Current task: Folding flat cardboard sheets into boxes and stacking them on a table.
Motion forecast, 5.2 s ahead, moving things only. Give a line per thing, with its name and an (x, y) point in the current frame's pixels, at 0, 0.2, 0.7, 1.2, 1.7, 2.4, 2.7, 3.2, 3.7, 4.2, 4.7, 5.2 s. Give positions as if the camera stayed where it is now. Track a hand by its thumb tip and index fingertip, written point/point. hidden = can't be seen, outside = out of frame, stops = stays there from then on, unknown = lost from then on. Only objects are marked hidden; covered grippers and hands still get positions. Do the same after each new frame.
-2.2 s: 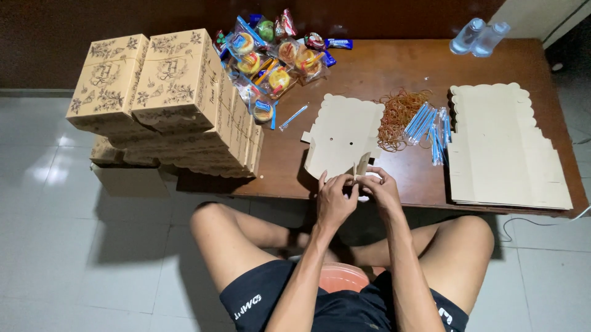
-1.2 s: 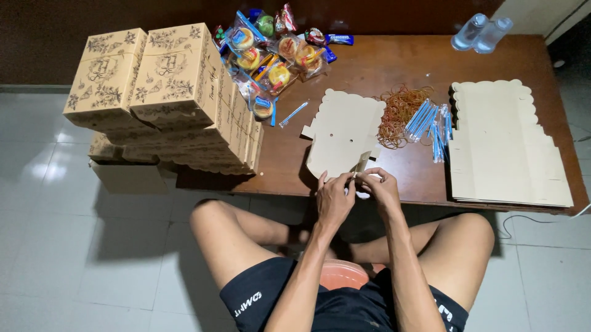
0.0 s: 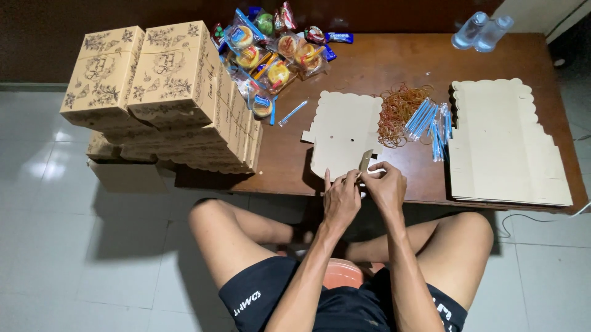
brown cardboard box blank with scalloped lid: (345, 140) (345, 140) (347, 140) (349, 146) (353, 143) (357, 142) (363, 143) (359, 147) (360, 168) stops
left hand: (355, 187)/(359, 174) (354, 194)/(360, 174) (355, 196)/(360, 185) (307, 138)/(299, 134) (319, 129)/(317, 134) (323, 150)/(323, 151) (325, 155)/(326, 157) (326, 165)/(326, 165) (327, 169)/(328, 167) (329, 167)/(329, 164) (327, 173)/(331, 166) (330, 167)/(333, 168)
right hand: (363, 176)/(368, 173) (366, 177)/(369, 171) (362, 176)/(368, 174) (363, 167)/(376, 157) (322, 181)/(319, 157) (329, 183)/(330, 176) (334, 148)/(334, 133) (336, 145)/(334, 141) (335, 168)/(336, 167) (339, 174)/(342, 179) (343, 176)/(346, 184) (338, 170)/(340, 171)

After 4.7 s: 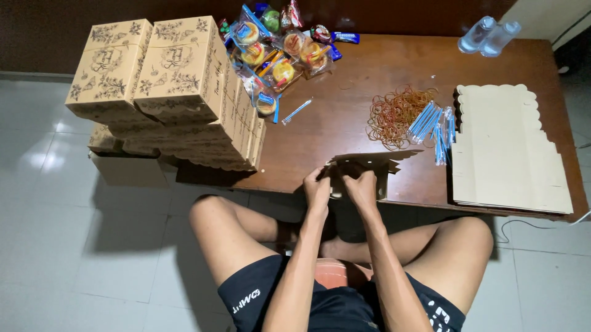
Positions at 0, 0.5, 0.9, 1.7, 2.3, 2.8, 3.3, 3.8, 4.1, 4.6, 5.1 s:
brown cardboard box blank with scalloped lid: (362, 172) (361, 173) (364, 172) (359, 174) (354, 169) (354, 176) (354, 180) (348, 177) (346, 175) (350, 176) (346, 175)
left hand: (330, 173)/(333, 167) (333, 168)/(336, 169) (330, 172)/(334, 168) (330, 175)/(326, 165) (320, 168)/(318, 166) (316, 177)/(318, 174) (320, 172)/(321, 174) (354, 189)/(348, 198) (374, 194)/(374, 207) (382, 209)/(371, 211) (365, 203)/(360, 204)
right hand: (346, 177)/(348, 185) (341, 171)/(343, 172) (337, 172)/(341, 170) (333, 166)/(341, 169) (398, 162)/(394, 161) (381, 175)/(381, 166) (374, 176)/(378, 169) (380, 171)/(382, 166) (382, 170)/(382, 164) (382, 174)/(384, 170) (376, 176)/(381, 174)

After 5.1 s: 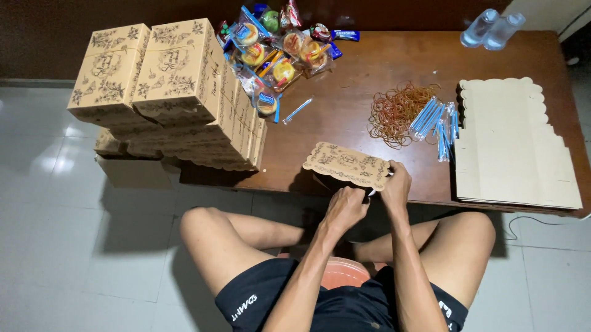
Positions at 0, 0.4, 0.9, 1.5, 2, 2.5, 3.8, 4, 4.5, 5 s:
brown cardboard box blank with scalloped lid: (346, 171) (346, 165) (342, 159) (338, 162) (338, 162) (339, 162) (352, 170) (353, 170) (361, 172) (377, 171)
left hand: (366, 198)/(361, 200) (359, 175)/(357, 161) (362, 166)/(361, 164) (351, 173)/(346, 176) (355, 175)/(350, 175) (351, 173)/(350, 172) (330, 159)/(320, 150) (320, 156)/(317, 138) (337, 156)/(337, 150) (344, 163)/(346, 158)
right hand: (377, 171)/(382, 170) (367, 175)/(373, 171) (360, 173)/(367, 168) (366, 178)/(372, 167) (361, 177)/(371, 168) (365, 175)/(369, 168) (377, 171)/(383, 168) (377, 172)/(388, 156) (366, 151)/(373, 148) (355, 160)/(354, 153)

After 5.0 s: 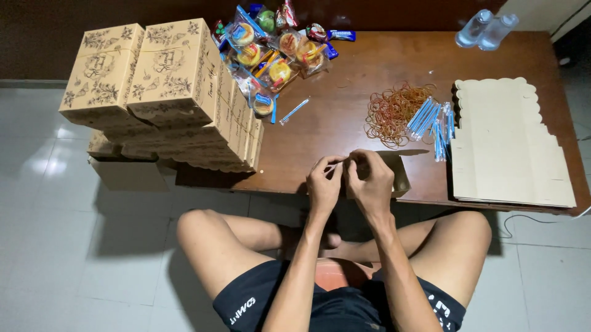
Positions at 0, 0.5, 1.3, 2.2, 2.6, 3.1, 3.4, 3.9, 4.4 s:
brown cardboard box blank with scalloped lid: (374, 172) (377, 158) (379, 161) (383, 160) (382, 161) (381, 160) (379, 159) (376, 159) (374, 160)
left hand: (341, 164)/(343, 159) (345, 162)/(345, 160) (343, 160)/(343, 158) (348, 164)/(349, 162) (348, 166)/(349, 163) (349, 166)/(352, 160) (349, 166)/(349, 160) (354, 168)/(349, 155) (354, 170)/(350, 159)
right hand: (352, 162)/(351, 154) (352, 164)/(351, 160) (346, 167)/(346, 162) (354, 166)/(355, 165) (356, 168)/(356, 166) (354, 167)/(356, 164) (352, 169)/(354, 164) (357, 165)/(362, 157) (351, 168)/(352, 161)

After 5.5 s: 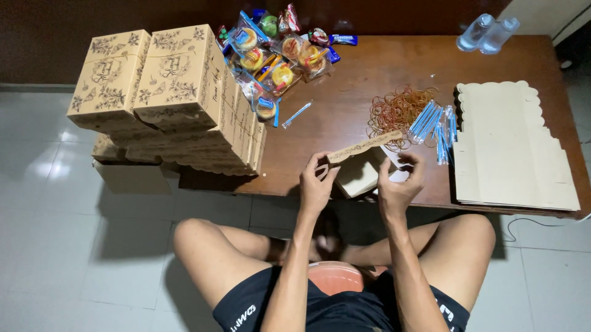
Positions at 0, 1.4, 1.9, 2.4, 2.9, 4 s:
brown cardboard box blank with scalloped lid: (363, 166) (360, 176) (356, 177) stops
left hand: (337, 169)/(332, 155) (364, 159)/(363, 168) (370, 159)/(367, 163) (361, 162)/(362, 162) (362, 163)/(361, 160) (369, 168)/(367, 161)
right hand: (389, 159)/(401, 152) (388, 168)/(393, 154) (367, 166)/(368, 159) (374, 165)/(374, 161) (371, 164)/(375, 162) (369, 163)/(382, 150)

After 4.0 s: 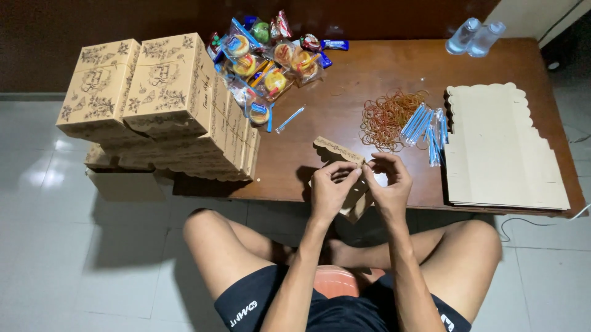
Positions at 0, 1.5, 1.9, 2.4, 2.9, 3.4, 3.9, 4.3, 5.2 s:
brown cardboard box blank with scalloped lid: (344, 180) (343, 179) (343, 179) (341, 179) (341, 179) (338, 180) (333, 185) (334, 185) (348, 192)
left hand: (361, 171)/(359, 164) (352, 168)/(354, 163) (358, 169)/(357, 171) (360, 168)/(361, 166) (362, 170)/(360, 167) (362, 169)/(360, 168) (353, 172)/(352, 168) (358, 171)/(357, 167) (371, 189)/(372, 184)
right hand: (361, 166)/(373, 154) (361, 170)/(361, 166) (362, 168)/(367, 163) (365, 165)/(366, 164) (363, 168)/(364, 166) (364, 168)/(364, 166) (353, 174)/(360, 167) (361, 173)/(363, 163) (379, 174)/(379, 160)

